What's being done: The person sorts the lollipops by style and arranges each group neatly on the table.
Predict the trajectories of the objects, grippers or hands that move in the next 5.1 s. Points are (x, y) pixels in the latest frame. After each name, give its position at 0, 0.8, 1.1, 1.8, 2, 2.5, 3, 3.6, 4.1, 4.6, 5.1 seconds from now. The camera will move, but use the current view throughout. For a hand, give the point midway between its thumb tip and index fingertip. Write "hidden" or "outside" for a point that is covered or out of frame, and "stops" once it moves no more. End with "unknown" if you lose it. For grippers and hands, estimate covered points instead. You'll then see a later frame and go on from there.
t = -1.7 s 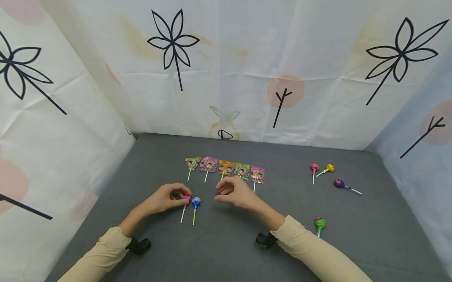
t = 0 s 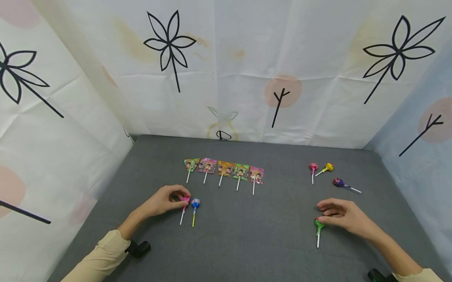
green round lollipop: (319, 229) (317, 226) (316, 225) (304, 216) (300, 213) (284, 207) (264, 204) (229, 209) (212, 210) (207, 210) (207, 211)
right hand: (320, 213) (316, 218) (314, 216) (303, 210) (297, 207) (281, 201) (261, 199) (227, 205) (210, 206) (205, 207) (204, 208)

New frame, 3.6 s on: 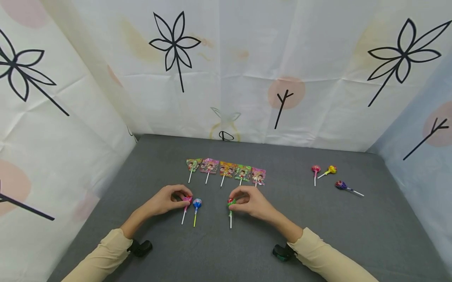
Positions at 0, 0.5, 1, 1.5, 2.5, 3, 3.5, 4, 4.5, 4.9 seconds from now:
green round lollipop: (231, 209) (214, 210) (209, 210) stops
right hand: (228, 205) (212, 206) (206, 207) (205, 207) (227, 201) (253, 202) (283, 204) (319, 196) (343, 183) (344, 181)

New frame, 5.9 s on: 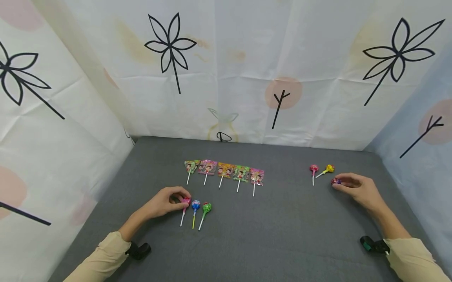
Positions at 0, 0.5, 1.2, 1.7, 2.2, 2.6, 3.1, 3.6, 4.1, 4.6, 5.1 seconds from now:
purple round lollipop: (339, 183) (329, 190) (309, 196) (301, 195) (286, 199) (276, 202) (262, 206) (243, 209) (224, 213) (217, 214) (217, 215)
right hand: (336, 183) (325, 188) (308, 189) (300, 190) (286, 195) (274, 197) (260, 201) (242, 205) (223, 210) (216, 212) (214, 212)

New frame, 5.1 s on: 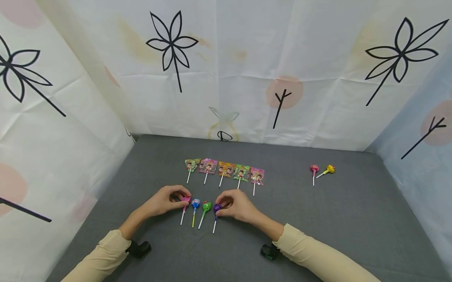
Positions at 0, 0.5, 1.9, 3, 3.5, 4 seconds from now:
right hand: (214, 211) (216, 210) (276, 204) (324, 186) (332, 174) (333, 167)

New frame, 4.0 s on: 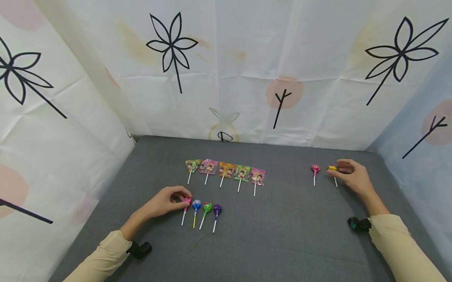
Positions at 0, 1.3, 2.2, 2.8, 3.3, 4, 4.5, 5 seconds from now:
yellow round lollipop: (333, 172) (334, 176) (307, 190) (285, 199) (267, 205) (241, 214) (231, 216) (227, 216)
right hand: (334, 167) (334, 173) (305, 186) (284, 196) (267, 201) (240, 212) (231, 214) (226, 213)

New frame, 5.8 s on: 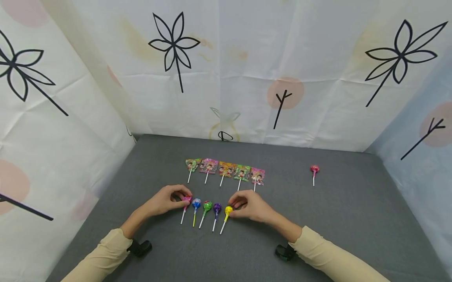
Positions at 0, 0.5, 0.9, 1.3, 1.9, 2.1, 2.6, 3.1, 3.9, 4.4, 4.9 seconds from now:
pink-red round lollipop: (314, 172) (314, 172) (314, 172) (314, 172) (314, 172) (314, 172) (314, 172) (314, 172) (318, 179) (306, 187) (288, 199)
right hand: (228, 212) (257, 202) (286, 199) (312, 192) (320, 173) (319, 169) (313, 168) (313, 169) (318, 176) (305, 185) (287, 197)

